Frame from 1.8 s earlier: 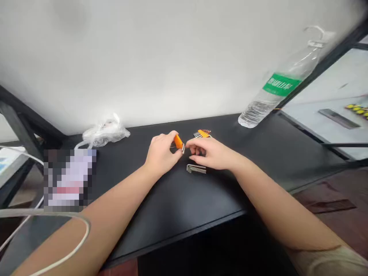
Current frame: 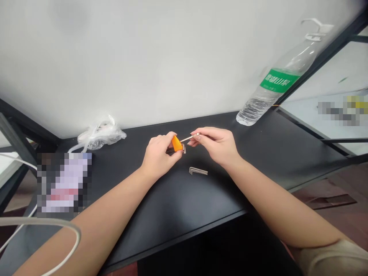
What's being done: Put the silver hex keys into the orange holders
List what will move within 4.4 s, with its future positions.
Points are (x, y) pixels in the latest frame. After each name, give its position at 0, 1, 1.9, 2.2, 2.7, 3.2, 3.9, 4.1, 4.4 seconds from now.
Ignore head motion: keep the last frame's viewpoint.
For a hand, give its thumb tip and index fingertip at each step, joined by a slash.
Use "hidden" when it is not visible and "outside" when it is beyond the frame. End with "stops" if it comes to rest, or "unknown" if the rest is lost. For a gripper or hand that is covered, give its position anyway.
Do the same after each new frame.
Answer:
silver hex key: (189, 138) (190, 139) (180, 144) hidden hidden hidden hidden hidden hidden
silver hex key: (198, 169) (198, 169) (198, 169) (198, 169) (192, 156) (188, 141) (180, 147) hidden hidden
right hand: (194, 136)/(191, 137) (195, 136)/(193, 137) (189, 153)/(182, 144) (199, 166)/(199, 170) (197, 157)/(192, 157) (195, 138)/(191, 135) (181, 157)/(172, 139) (193, 155)/(191, 153) (203, 165)/(199, 166)

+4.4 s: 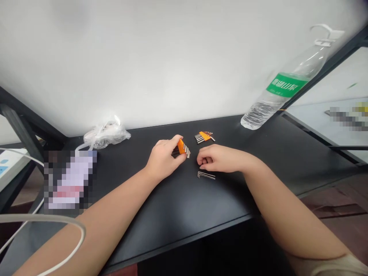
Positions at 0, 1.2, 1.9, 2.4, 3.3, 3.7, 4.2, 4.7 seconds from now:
silver hex key: (207, 173) (207, 175) (193, 143) (193, 144) (191, 144) (188, 146) hidden hidden
right hand: (207, 168)/(203, 168) (208, 173)/(210, 173) (201, 142)/(198, 141) (201, 143)/(196, 144) (197, 143)/(191, 138) (191, 148)/(183, 143) (198, 147)/(192, 144) (209, 173)/(209, 179)

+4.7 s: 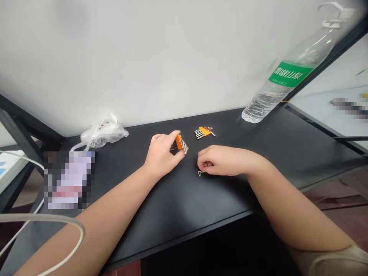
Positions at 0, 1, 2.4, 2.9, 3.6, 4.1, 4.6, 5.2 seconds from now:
orange hex key holder: (179, 143) (183, 146) (181, 145) (182, 145) (185, 147) stops
silver hex key: (202, 172) (188, 140) hidden hidden hidden hidden hidden hidden
thin silver hex key: hidden (207, 174) (201, 173) (196, 142) (190, 137) (190, 139) (189, 137) hidden
left hand: (182, 149)/(181, 134) (184, 153)/(185, 137) (186, 149)/(184, 144) (183, 153)/(183, 139) (186, 156)/(185, 139) (186, 155)/(185, 142) stops
right hand: (208, 169)/(209, 175) (196, 138)/(191, 138) (212, 173)/(213, 175) (201, 150)/(195, 145) (196, 137)/(190, 139) (196, 137)/(190, 137) (195, 136)/(189, 135) (185, 144)/(181, 139)

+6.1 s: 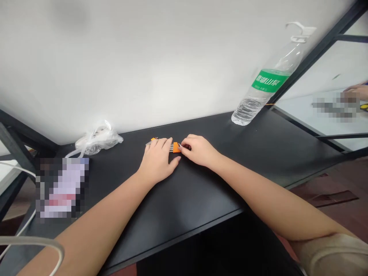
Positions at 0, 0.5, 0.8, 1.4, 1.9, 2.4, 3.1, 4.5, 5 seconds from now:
orange hex key holder: (175, 147) (173, 153) (171, 155) (171, 155) (171, 154) (170, 155) (173, 153) stops
bunch of thick silver hex keys: hidden hidden hidden (177, 154) (178, 154) (179, 153) (183, 151) (205, 144) (205, 144)
left hand: (177, 156)/(173, 140) (175, 156)/(171, 154) (175, 157)/(171, 156) (174, 158)/(170, 157) (175, 158)/(171, 157) (175, 158)/(171, 158) (175, 158)/(172, 158) (177, 160)/(176, 145) (178, 160)/(177, 145)
right hand: (182, 147)/(182, 150) (181, 152)/(183, 156) (179, 151)/(180, 154) (182, 157)/(183, 156) (186, 158)/(183, 157) (185, 156)/(187, 155) (192, 152)/(190, 152) (178, 151)/(177, 154) (180, 153)/(177, 157)

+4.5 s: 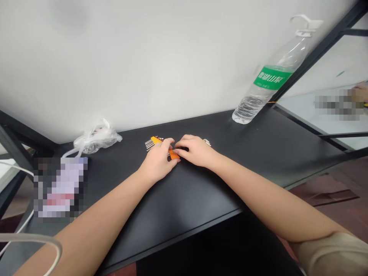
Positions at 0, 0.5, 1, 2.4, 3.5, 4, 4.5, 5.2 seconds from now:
orange hex key holder: (174, 155) (174, 154) (175, 155) (173, 156) (173, 156) (173, 154) (174, 149) (170, 146)
bunch of thick silver hex keys: (206, 142) (206, 142) (206, 142) (206, 142) (206, 142) (194, 146) hidden hidden
bunch of thin silver hex keys: hidden (174, 146) (175, 147) (185, 141) (205, 139) (196, 143) (190, 143) (190, 143)
thick silver hex key: hidden hidden hidden hidden hidden hidden (190, 152) (182, 146)
left hand: (177, 159)/(176, 144) (177, 159)/(176, 144) (178, 159)/(177, 145) (177, 159)/(176, 148) (177, 158)/(177, 148) (178, 158)/(170, 151) (175, 155)/(177, 146) (172, 145)/(168, 138)
right hand: (178, 150)/(177, 153) (180, 152)/(177, 156) (180, 151)/(177, 153) (194, 138)/(190, 139) (214, 139)/(211, 139) (202, 147)/(200, 144) (201, 151)/(200, 154) (193, 144)/(186, 147)

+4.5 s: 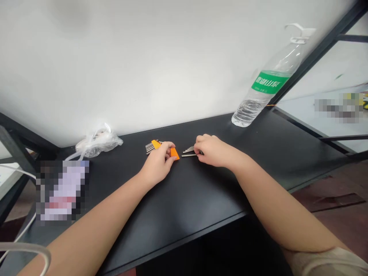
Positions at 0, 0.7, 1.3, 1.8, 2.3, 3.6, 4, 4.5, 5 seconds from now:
thick silver hex key: (190, 156) (182, 150) (183, 154) (180, 153) (181, 153) hidden hidden hidden hidden
silver hex key: hidden hidden hidden (189, 152) (191, 152) (180, 152) hidden hidden hidden
silver hex key: hidden hidden hidden hidden hidden (191, 149) (192, 149) (186, 146) (183, 150)
left hand: (175, 159)/(177, 150) (172, 149)/(168, 143) (178, 153)/(173, 145) (174, 149)/(171, 142) (178, 156)/(172, 142) (180, 157)/(174, 144) (180, 157)/(175, 150) (180, 154)/(171, 148) (181, 156)/(174, 150)
right hand: (201, 155)/(201, 158) (192, 148)/(186, 151) (186, 154)/(182, 153) (202, 152)/(201, 154) (200, 152)/(198, 154) (200, 149)/(199, 151) (202, 151)/(200, 151) (195, 146)/(194, 147) (191, 151)/(185, 154)

